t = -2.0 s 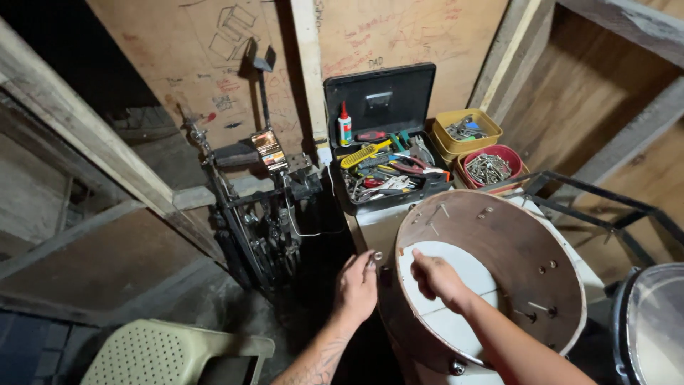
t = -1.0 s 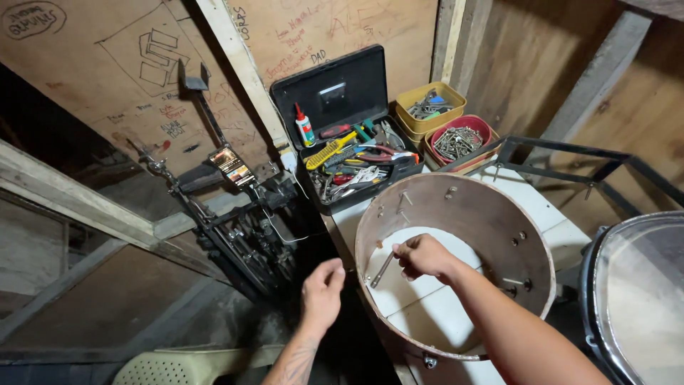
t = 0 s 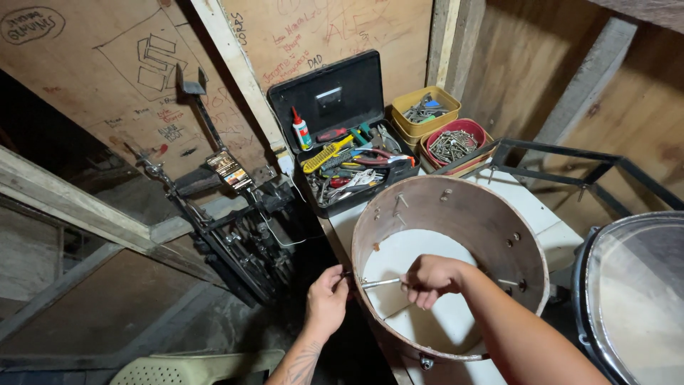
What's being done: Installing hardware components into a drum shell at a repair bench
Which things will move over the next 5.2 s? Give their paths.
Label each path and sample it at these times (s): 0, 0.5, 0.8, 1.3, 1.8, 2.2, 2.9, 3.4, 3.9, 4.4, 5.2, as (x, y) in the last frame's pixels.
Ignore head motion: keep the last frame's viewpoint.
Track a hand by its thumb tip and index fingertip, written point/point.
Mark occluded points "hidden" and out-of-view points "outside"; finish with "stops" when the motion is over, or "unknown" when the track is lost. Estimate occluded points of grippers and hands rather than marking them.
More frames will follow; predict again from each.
silver socket wrench: (385, 282) (388, 283) (388, 282) (386, 279) (386, 281) (387, 281) (386, 282) (385, 283) (391, 273) (368, 273) (369, 281)
left hand: (344, 280)/(343, 267) (347, 278)/(344, 267) (341, 277)/(343, 266) (352, 294)/(355, 304) (342, 287)/(347, 290) (345, 273)/(339, 296) (345, 283)/(344, 277) (344, 294)/(342, 288) (341, 273)/(338, 261) (351, 309)/(345, 286) (344, 282)/(340, 267)
right hand: (400, 276)/(407, 295) (413, 297)/(403, 293) (412, 287)/(402, 290) (413, 280)/(399, 284) (416, 282)/(397, 285) (418, 283)/(399, 287) (409, 285)/(399, 288) (412, 288)/(398, 293) (417, 289)/(413, 288) (370, 277)/(365, 286) (368, 287)/(371, 290)

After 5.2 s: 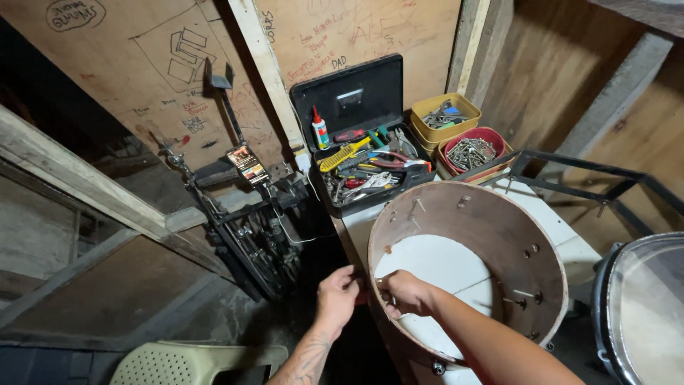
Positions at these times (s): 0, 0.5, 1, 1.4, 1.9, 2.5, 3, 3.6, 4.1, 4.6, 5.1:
small dark metal drum lug: (356, 278) (359, 282) (359, 289) (359, 295) (360, 301) (362, 294) (359, 291) (360, 291) (356, 277) (358, 292) (356, 280)
left hand: (357, 281)/(353, 267) (359, 289)/(363, 275) (361, 291)/(362, 313) (357, 269)/(357, 268) (363, 312)/(353, 285) (358, 297)/(352, 288) (365, 297)/(358, 280) (354, 281)/(362, 301) (356, 273)/(353, 268) (362, 292)/(360, 279) (352, 280)/(357, 270)

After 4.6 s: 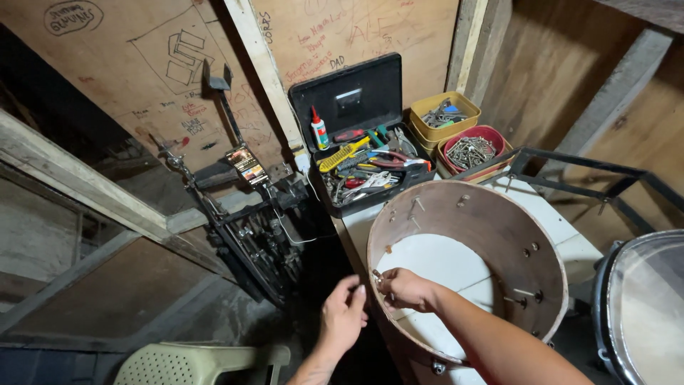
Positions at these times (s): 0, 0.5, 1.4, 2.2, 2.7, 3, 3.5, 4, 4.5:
left hand: (362, 290)/(360, 278) (353, 278)/(358, 269) (358, 270)/(356, 269) (362, 299)/(357, 287) (361, 298)/(361, 290) (361, 298)/(360, 288) (363, 297)/(364, 293) (364, 292)/(366, 291) (365, 290)/(368, 289)

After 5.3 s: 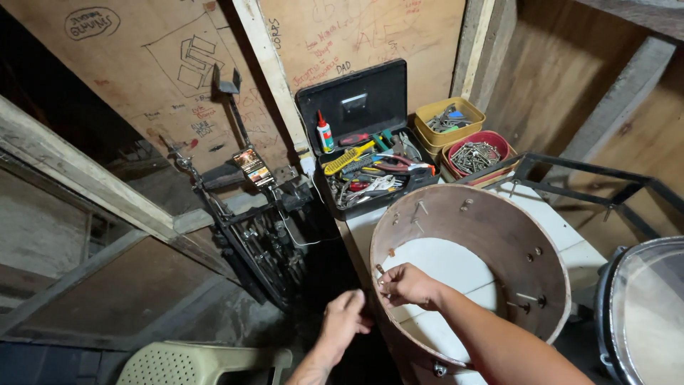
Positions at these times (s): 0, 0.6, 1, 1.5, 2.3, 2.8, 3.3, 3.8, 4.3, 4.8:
silver socket wrench: (382, 272) (413, 271) (433, 270) stops
small dark metal drum lug: (363, 303) (354, 279) (359, 289) (357, 280) (359, 296) (360, 293) (361, 297) (358, 281) (353, 293) (359, 293)
left hand: (361, 294)/(368, 296) (358, 278)/(355, 262) (358, 302)/(362, 300) (363, 283)/(359, 272) (362, 299)/(362, 285) (358, 300)/(363, 287) (371, 304)/(361, 287) (360, 282)/(358, 264) (348, 283)/(349, 280) (362, 294)/(363, 287)
right hand: (378, 288)/(383, 293) (428, 301)/(427, 306) (389, 281)/(392, 290) (386, 291)/(385, 298) (383, 286)/(386, 296) (382, 287)/(384, 295) stops

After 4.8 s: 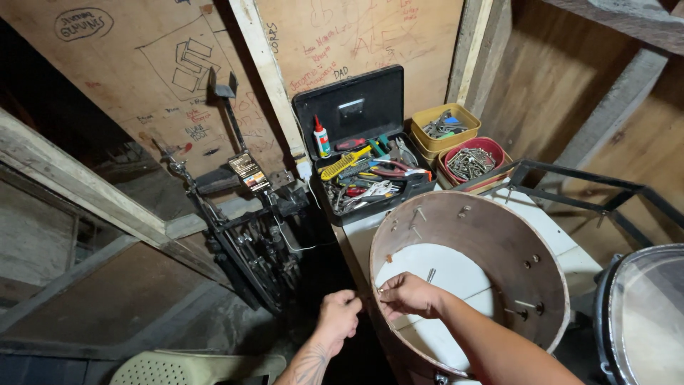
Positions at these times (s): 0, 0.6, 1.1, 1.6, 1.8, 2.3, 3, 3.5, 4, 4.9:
left hand: (359, 301)/(360, 294) (357, 305)/(355, 306) stops
right hand: (378, 299)/(382, 302) (379, 295)/(379, 306) (381, 291)/(381, 303) (377, 294)/(381, 302) (380, 293)/(379, 305) (380, 296)/(378, 293) (380, 299)/(379, 291) (380, 300)/(379, 291) (381, 298)/(381, 298) (387, 287)/(383, 306)

